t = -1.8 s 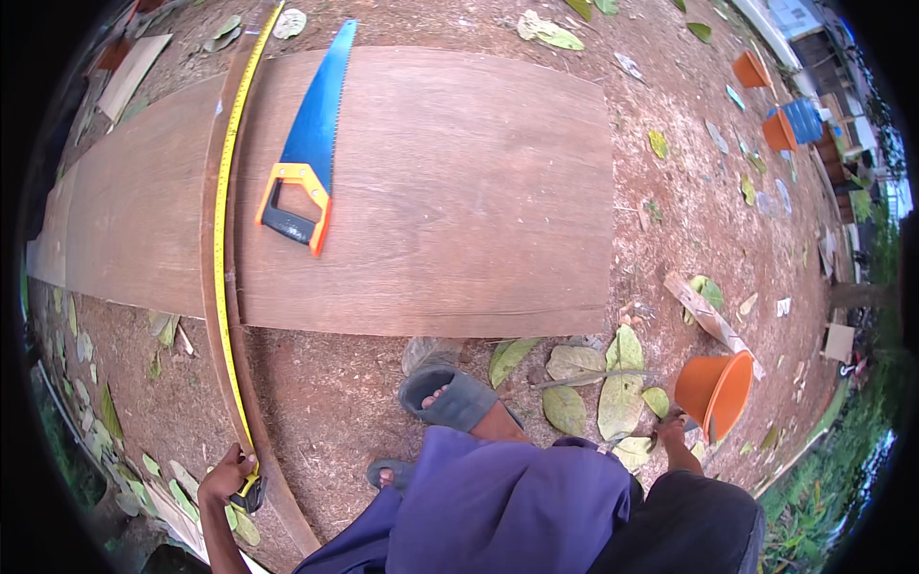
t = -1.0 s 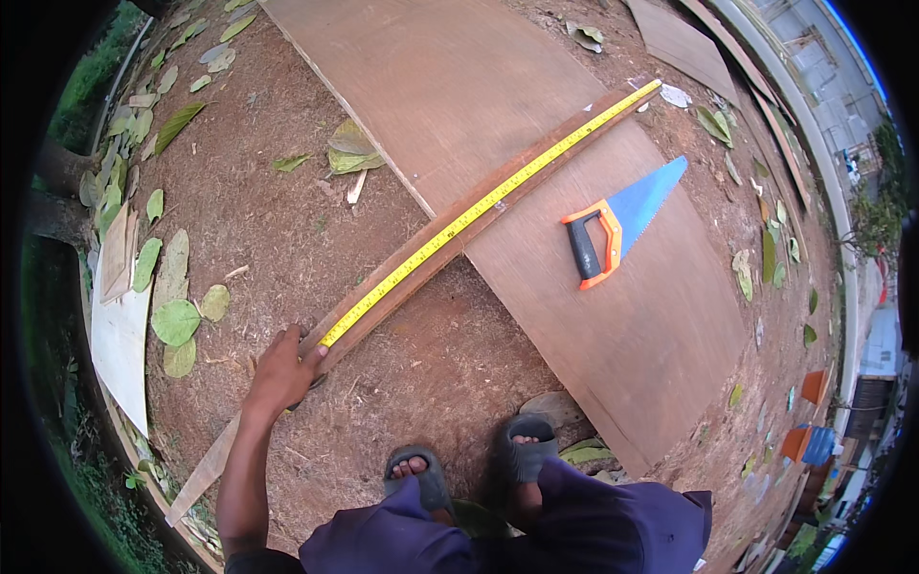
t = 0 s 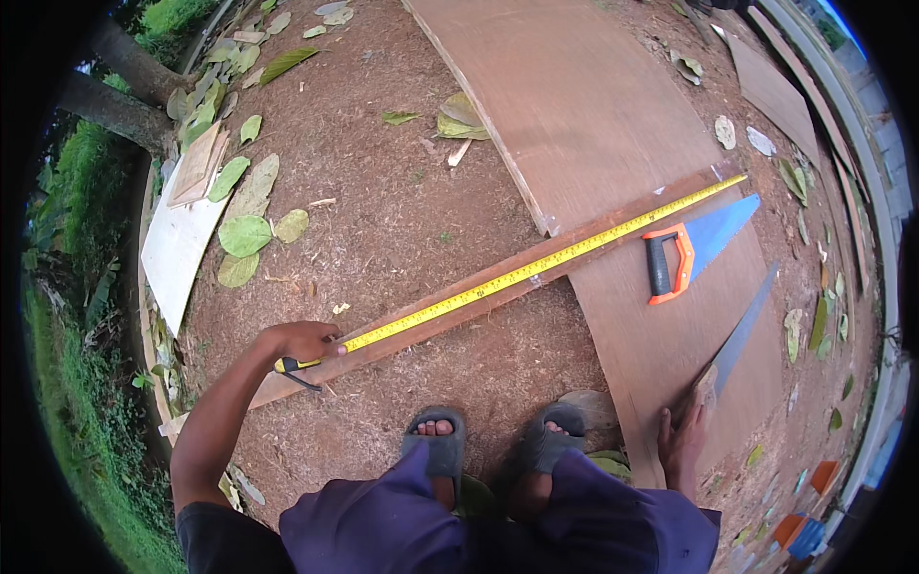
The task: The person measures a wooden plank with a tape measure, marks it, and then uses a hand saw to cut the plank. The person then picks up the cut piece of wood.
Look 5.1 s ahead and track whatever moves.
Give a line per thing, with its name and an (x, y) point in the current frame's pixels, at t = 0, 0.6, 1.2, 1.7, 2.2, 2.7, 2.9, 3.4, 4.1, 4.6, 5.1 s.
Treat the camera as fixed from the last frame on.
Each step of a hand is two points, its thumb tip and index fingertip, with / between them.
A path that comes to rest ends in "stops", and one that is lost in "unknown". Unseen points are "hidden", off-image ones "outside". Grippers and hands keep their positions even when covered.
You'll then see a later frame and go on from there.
yellow tape measure: (510, 278) (466, 297) (559, 266) (551, 271) (555, 268) (544, 271) stops
hand saw with wooden handle: (722, 359) (704, 325) (696, 331) stops
left hand: (347, 351)/(338, 339) (348, 360)/(332, 367) (404, 340)/(391, 343) (413, 337)/(392, 338) (404, 333)/(394, 326) (417, 325)/(411, 324) (418, 326)/(412, 323) (420, 326)/(414, 324) (421, 325)/(414, 324) (443, 312)/(434, 311) (444, 311)/(437, 313)
right hand: (674, 408)/(703, 383) (631, 357)/(645, 331) (537, 321)/(528, 292) (507, 331)/(500, 298) (501, 332)/(497, 294) (506, 333)/(499, 292) stops

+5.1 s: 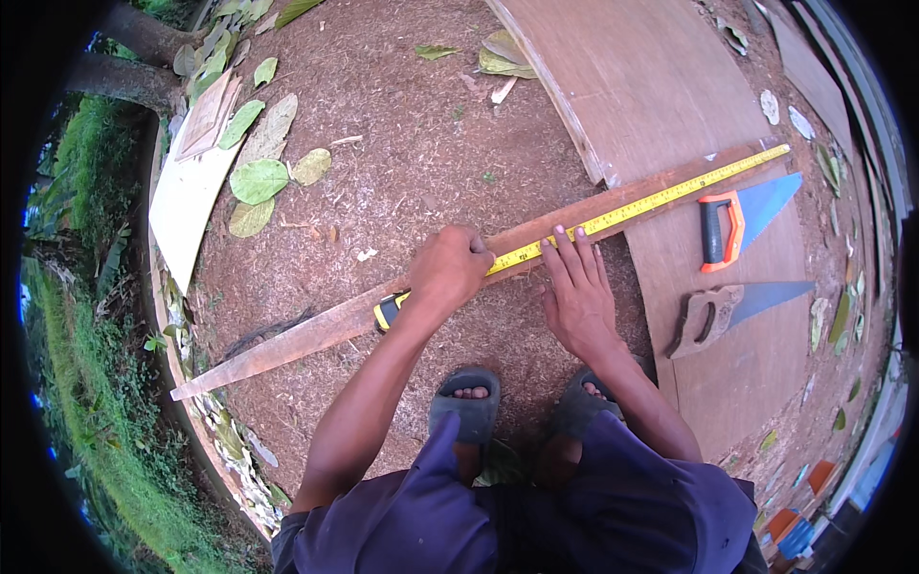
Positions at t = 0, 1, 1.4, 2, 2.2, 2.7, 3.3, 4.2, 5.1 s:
long wooden plank: (500, 244) (508, 241) (519, 242) (539, 246) (553, 241) (572, 237) (539, 243) (545, 177) (550, 193)
yellow tape measure: (600, 222) (579, 232) (579, 232) (633, 221) (655, 191) (698, 386) (740, 388) stops
hand saw with wooden handle: (737, 304) (737, 304) (737, 304) (737, 304) (737, 304) (737, 304) (739, 303) (750, 303) (614, 238)
left hand: (486, 260)/(477, 261) (493, 254)/(475, 255) (492, 252)/(473, 251) (490, 248)/(467, 240) (486, 247)/(464, 235) (471, 248)/(452, 258) (483, 246)/(460, 265) (510, 182)/(486, 187) (520, 189)/(498, 213)
right hand: (553, 290)/(548, 243) (510, 331)/(505, 290) (445, 357)/(443, 293) (422, 338)/(436, 301) (511, 336)/(524, 319) (704, 385)/(701, 382) (705, 339)/(712, 336) (695, 328)/(735, 311) (649, 366)/(657, 322)

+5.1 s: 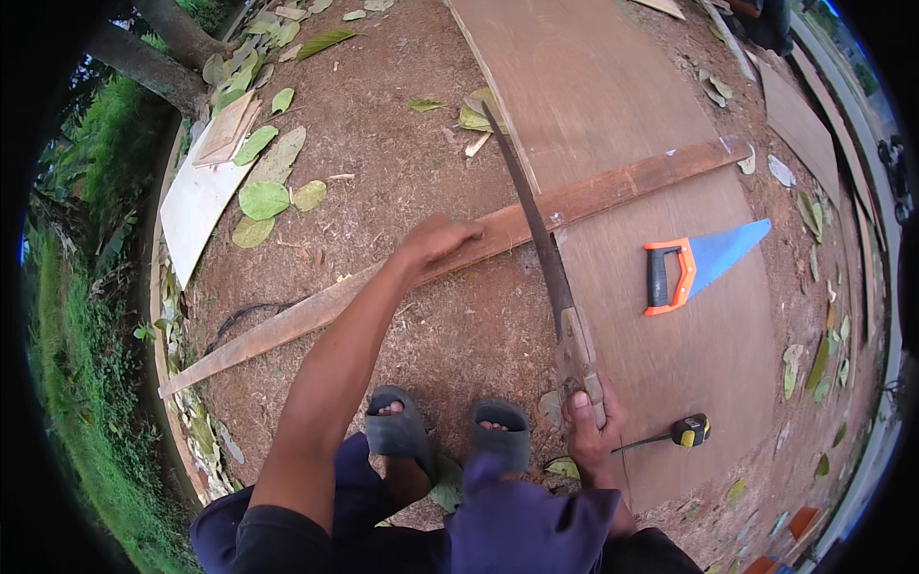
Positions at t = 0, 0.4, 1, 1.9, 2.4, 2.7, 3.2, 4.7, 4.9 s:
hand saw with wooden handle: (556, 280) (518, 314) (515, 310) (519, 325) (513, 304) (519, 324) (506, 289) (524, 332) (503, 286)
left hand: (478, 233)/(460, 254) (477, 231)/(455, 251) (474, 236)/(450, 253) (469, 239)/(448, 253) (470, 242)/(448, 255) (470, 241)/(448, 255) (465, 231)/(447, 254) (450, 219)/(446, 250) (453, 218)/(446, 251)
right hand: (575, 396)/(589, 357) (538, 412)/(551, 373) (545, 399)/(554, 366) (537, 400)/(550, 364) (541, 398)/(551, 366) (544, 402)/(553, 369) (541, 399)/(549, 368) (546, 402)/(554, 369) (532, 368)/(540, 338)

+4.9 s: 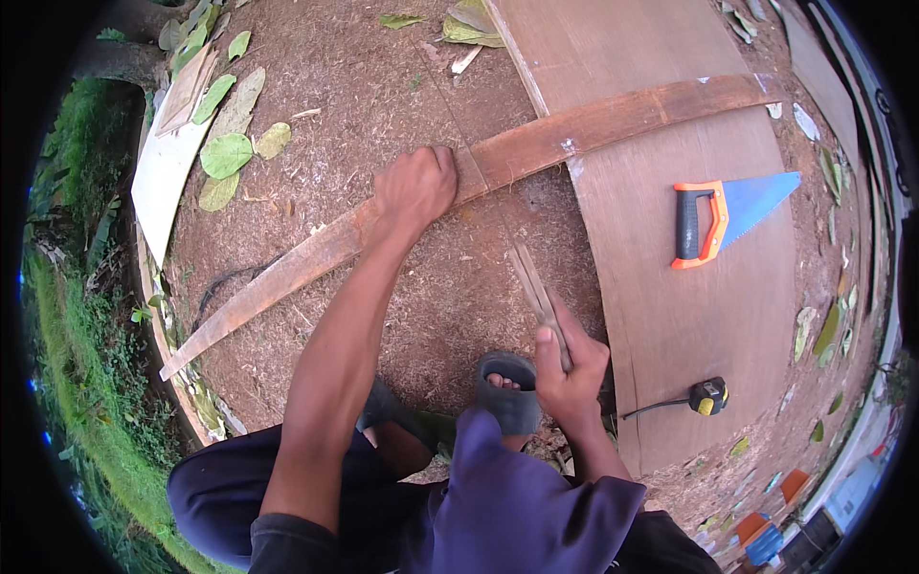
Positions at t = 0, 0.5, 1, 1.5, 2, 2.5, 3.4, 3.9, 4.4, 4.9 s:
long wooden plank: (470, 172) (465, 172) (463, 169) (464, 171) (464, 172) (465, 175) (463, 182) (445, 175) (445, 162) (441, 155)
hand saw with wooden handle: (505, 230) (483, 181) (485, 182) (515, 256) (530, 303) (537, 309) (537, 314) (489, 202) (538, 302) (518, 281)
left hand: (440, 148)/(433, 187) (438, 149)/(432, 187) (437, 141)/(430, 183) (436, 143)/(430, 186) (435, 146)/(432, 188) (435, 148)/(430, 190) (435, 160)/(426, 199) (441, 193)/(408, 158) (420, 199)/(408, 160) (421, 196)/(407, 160)
right hand: (544, 334)/(552, 295) (531, 313)/(542, 274) (531, 310)/(539, 272) (551, 360)/(557, 322) (560, 391)/(571, 354) (565, 393)/(574, 356) (552, 367)/(559, 330) (521, 293)/(530, 260) (575, 403)/(585, 362) (550, 384)/(561, 341)

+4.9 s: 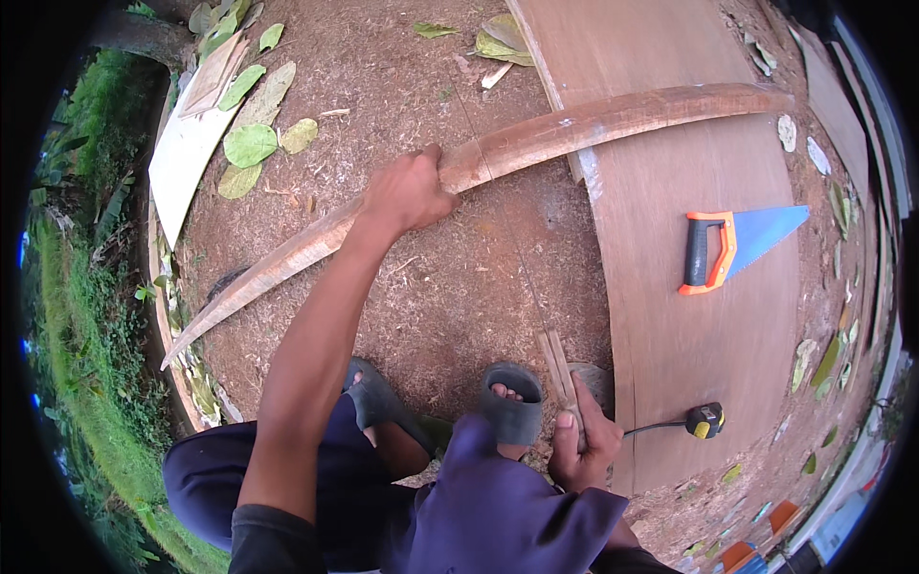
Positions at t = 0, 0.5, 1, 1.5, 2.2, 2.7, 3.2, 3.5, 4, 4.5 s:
long wooden plank: (465, 166) (469, 179) (471, 179) (471, 186) (471, 185) (471, 186) (471, 182) (476, 203) (473, 190) (473, 177)
hand saw with wooden handle: (533, 294) (564, 353) (551, 333) (539, 306) (528, 276) (540, 316) (549, 342) (508, 226) (534, 286) (539, 319)
left hand: (443, 204)/(432, 168) (448, 203)/(435, 167) (446, 204)/(435, 169) (448, 214)/(439, 179) (447, 212)/(436, 179) (445, 213)/(436, 179) (443, 207)/(435, 174) (448, 223)/(444, 185) (444, 218)/(440, 183) (440, 210)/(439, 173)
right hand: (555, 396)/(569, 356) (586, 465)/(600, 422) (567, 421)/(583, 380) (558, 395)/(570, 356) (550, 380)/(562, 344) (564, 417)/(578, 376) (566, 433)/(581, 390) (531, 328)/(545, 289) (556, 385)/(570, 345) (560, 416)/(573, 375)

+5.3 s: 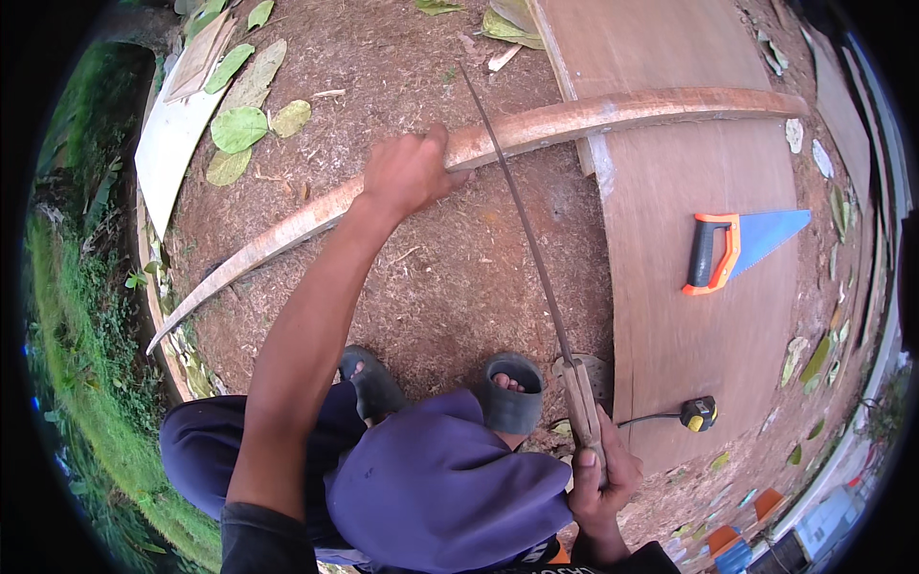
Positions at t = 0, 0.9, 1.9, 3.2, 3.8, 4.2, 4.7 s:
hand saw with wooden handle: (553, 309) (550, 306) (505, 172) (495, 159) (546, 304) (492, 162) (493, 158)
left hand: (470, 181)/(432, 152) (470, 180)/(434, 154) (468, 174)/(431, 145) (468, 175)/(431, 144) (464, 178)/(427, 151) (458, 175)/(431, 141) (462, 202)/(434, 131)
right hand: (572, 415)/(588, 370) (570, 389)/(582, 347) (542, 307)/(555, 266) (536, 301)/(544, 261) (564, 391)/(579, 350) (514, 233)/(527, 200) (515, 234)/(531, 197)

